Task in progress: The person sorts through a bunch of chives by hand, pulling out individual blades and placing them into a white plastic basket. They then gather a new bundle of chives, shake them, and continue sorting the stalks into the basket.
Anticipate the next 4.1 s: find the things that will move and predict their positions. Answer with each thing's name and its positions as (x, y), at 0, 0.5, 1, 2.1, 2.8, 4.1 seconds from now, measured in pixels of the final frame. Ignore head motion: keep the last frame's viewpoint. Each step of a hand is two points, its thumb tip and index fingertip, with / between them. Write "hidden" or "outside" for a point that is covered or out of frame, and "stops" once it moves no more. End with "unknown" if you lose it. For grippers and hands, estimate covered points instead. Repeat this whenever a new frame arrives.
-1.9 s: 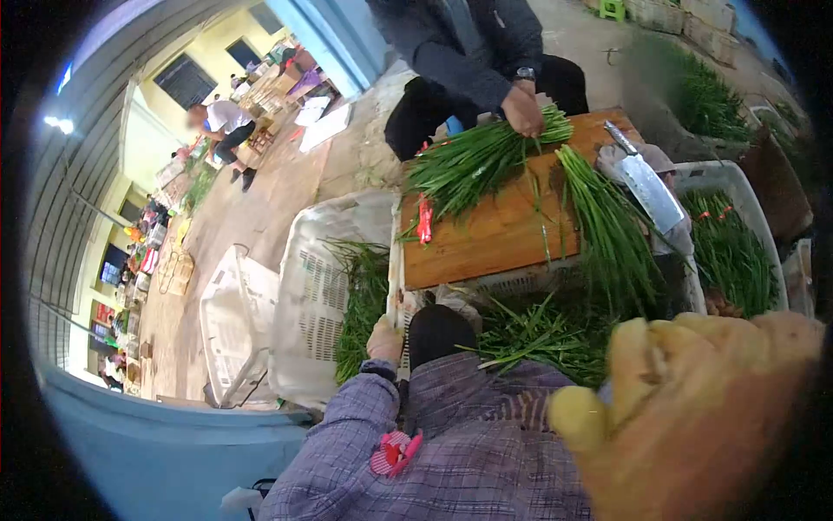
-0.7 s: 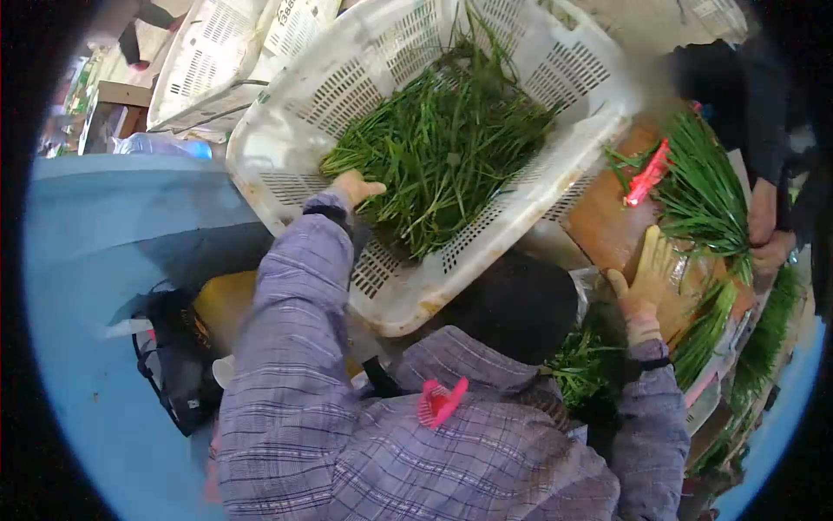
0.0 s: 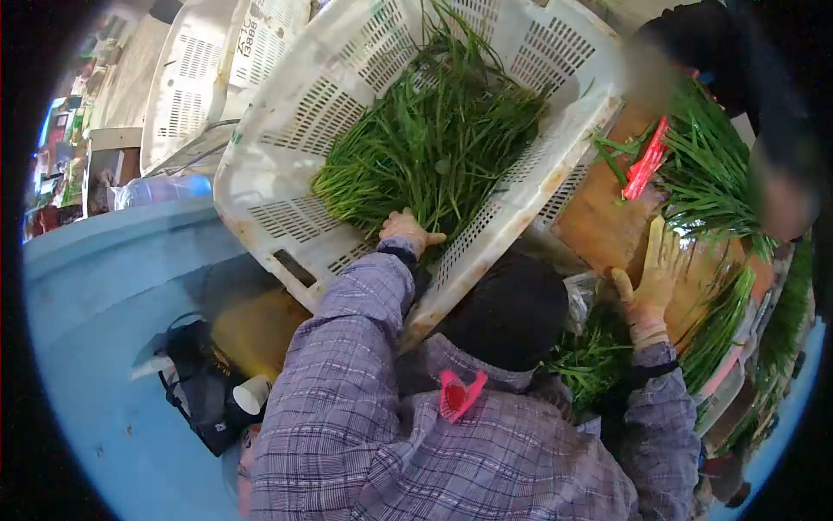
bunch of green chives: hidden (423, 194) (433, 197) (414, 169) (392, 145) (400, 111)
left hand: (445, 238)/(404, 211) (438, 250)/(407, 237) (444, 251)/(440, 252) (401, 203)/(401, 210) (392, 174)/(399, 183) (422, 177)/(376, 115)
right hand: (609, 268)/(660, 222) (614, 270)/(661, 222) (615, 274)/(660, 222) (616, 268)/(661, 221) (425, 196)/(373, 136) (411, 127)/(397, 120)

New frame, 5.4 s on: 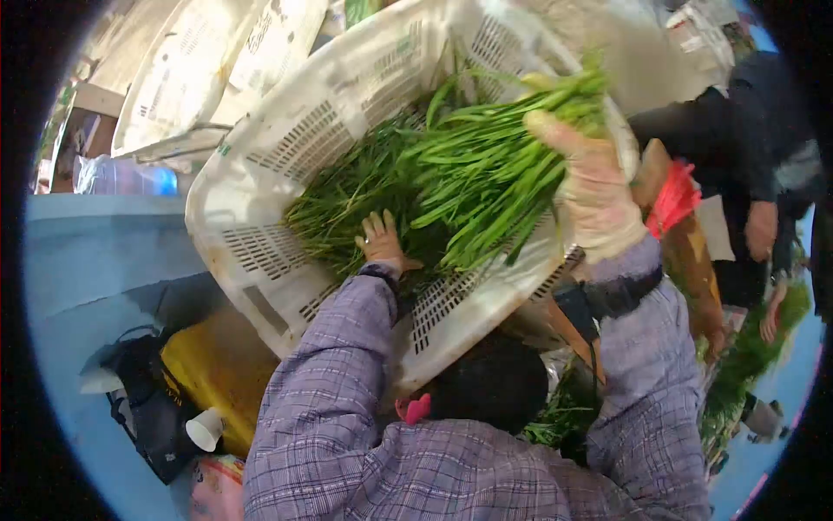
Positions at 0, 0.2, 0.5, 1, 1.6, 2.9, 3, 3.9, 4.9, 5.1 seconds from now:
bunch of green chives: (505, 154) (680, 191) hidden (642, 509) (759, 440) (663, 465) (671, 485) outside outside outside
left hand: (418, 265)/(384, 209) (414, 268)/(386, 213) (587, 472)/(603, 429) outside/(684, 508) (685, 480)/(690, 472) (689, 463)/(678, 456) (695, 483)/(691, 477) unknown
right hand: (537, 121)/(537, 89) (786, 212)/(779, 146) unknown

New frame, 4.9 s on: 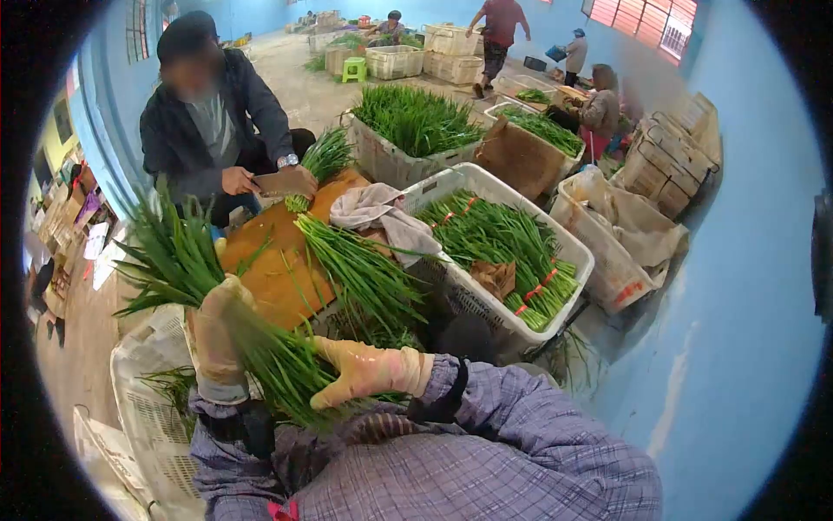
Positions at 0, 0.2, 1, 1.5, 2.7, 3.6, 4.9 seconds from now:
bunch of green chives: (241, 323) (260, 335) (225, 342) (213, 356) (206, 363) (204, 366) (197, 344)
left hand: (226, 281)/(234, 293) (229, 280)/(241, 293) (173, 283)/(187, 264) (141, 312)/(154, 318) (148, 339)/(148, 282) (140, 348)/(135, 277) (132, 305)/(144, 307)
right hand: (317, 403)/(294, 354) (324, 368)/(308, 352) (321, 354)/(307, 331) (332, 354)/(332, 359) (341, 331)/(342, 323) (326, 340)/(326, 315) (312, 337)/(297, 310)

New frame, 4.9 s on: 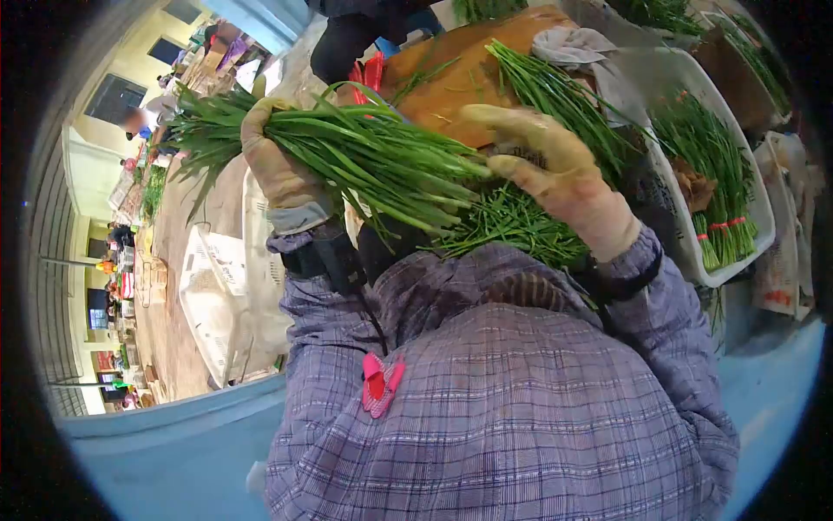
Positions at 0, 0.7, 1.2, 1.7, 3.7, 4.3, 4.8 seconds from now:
bunch of green chives: (341, 146) (344, 142) (354, 145) (357, 144) (491, 203) (467, 136) (430, 175)
left hand: (259, 105)/(275, 106) (285, 96)/(301, 95) (286, 102)/(300, 103) (277, 111)/(290, 112) (517, 222)/(556, 205) (464, 205)/(449, 132) (448, 231)/(447, 199)
right hand: (499, 159)/(487, 120) (511, 208)/(506, 191) (546, 97)/(521, 95) (484, 188)/(485, 178) (514, 149)/(491, 186) (461, 180)/(454, 128) (490, 211)/(489, 214)

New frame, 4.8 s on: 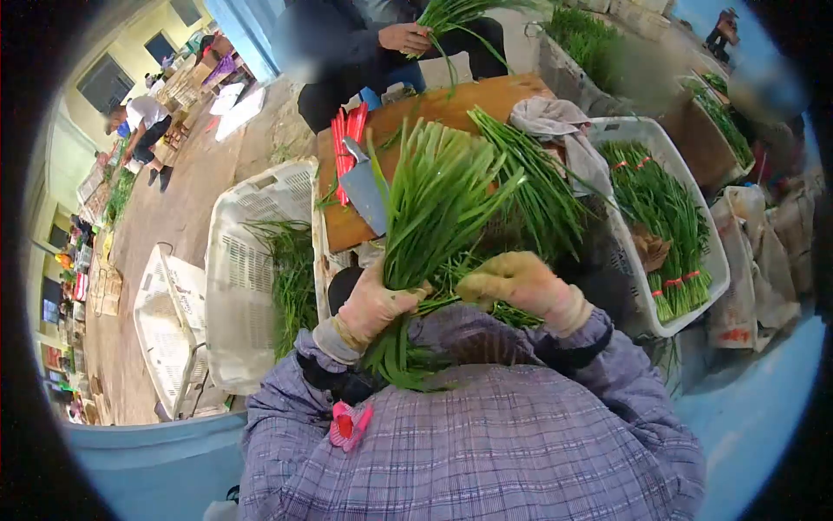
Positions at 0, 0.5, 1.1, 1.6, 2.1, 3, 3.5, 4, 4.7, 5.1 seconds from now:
bunch of green chives: (416, 241) (425, 258) (423, 264) (436, 270) (433, 270) (418, 263) (389, 258) (415, 272) (423, 275) (422, 270)
left hand: (430, 295)/(429, 264) (406, 281)/(413, 246) (415, 310)/(410, 260) (428, 318)/(425, 269) (426, 318)/(424, 269) (420, 308)/(410, 264) (408, 309)/(405, 283) (412, 331)/(432, 296) (434, 337)/(444, 304) (436, 323)/(442, 293)
right hand: (470, 278)/(466, 280) (499, 202)/(494, 216) (516, 212)/(517, 181) (501, 189)/(493, 181) (494, 196)/(498, 185) (657, 135)/(648, 120) (519, 206)/(520, 187) (457, 226)/(442, 200) (462, 197)/(463, 163) (457, 185)/(467, 165)

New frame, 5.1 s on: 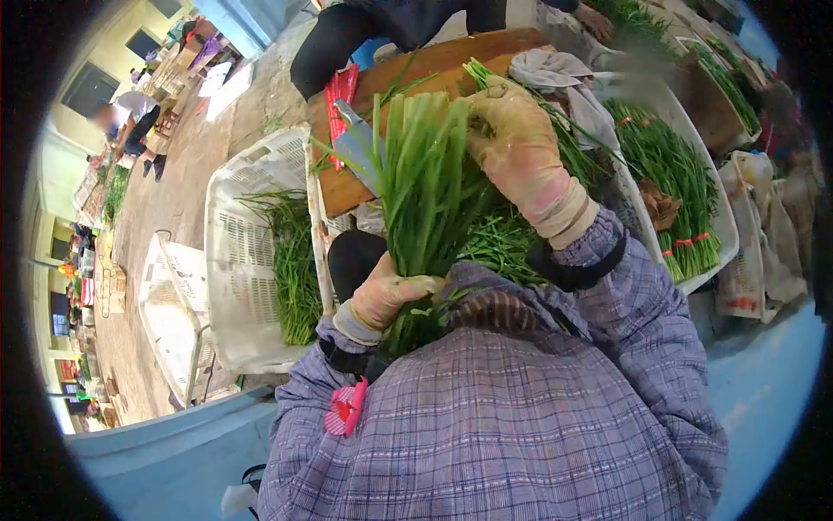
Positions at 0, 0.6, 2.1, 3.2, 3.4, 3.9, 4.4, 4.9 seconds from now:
bunch of green chives: (422, 228) (392, 203) (428, 213) (391, 217) (411, 220) (419, 227) stops
left hand: (440, 284)/(445, 251) (410, 253)/(415, 230) (448, 266)/(439, 227) (412, 259)/(394, 213) (426, 265)/(408, 214) (430, 265)/(410, 218) (431, 262)/(410, 215) (434, 259)/(420, 213)
right hand: (455, 133)/(466, 112) (622, 120)/(601, 84) (485, 137)/(477, 127) (503, 167)/(491, 149) (447, 138)/(439, 127) (454, 164)/(449, 154) (455, 205)/(434, 147) (440, 216)/(409, 155)

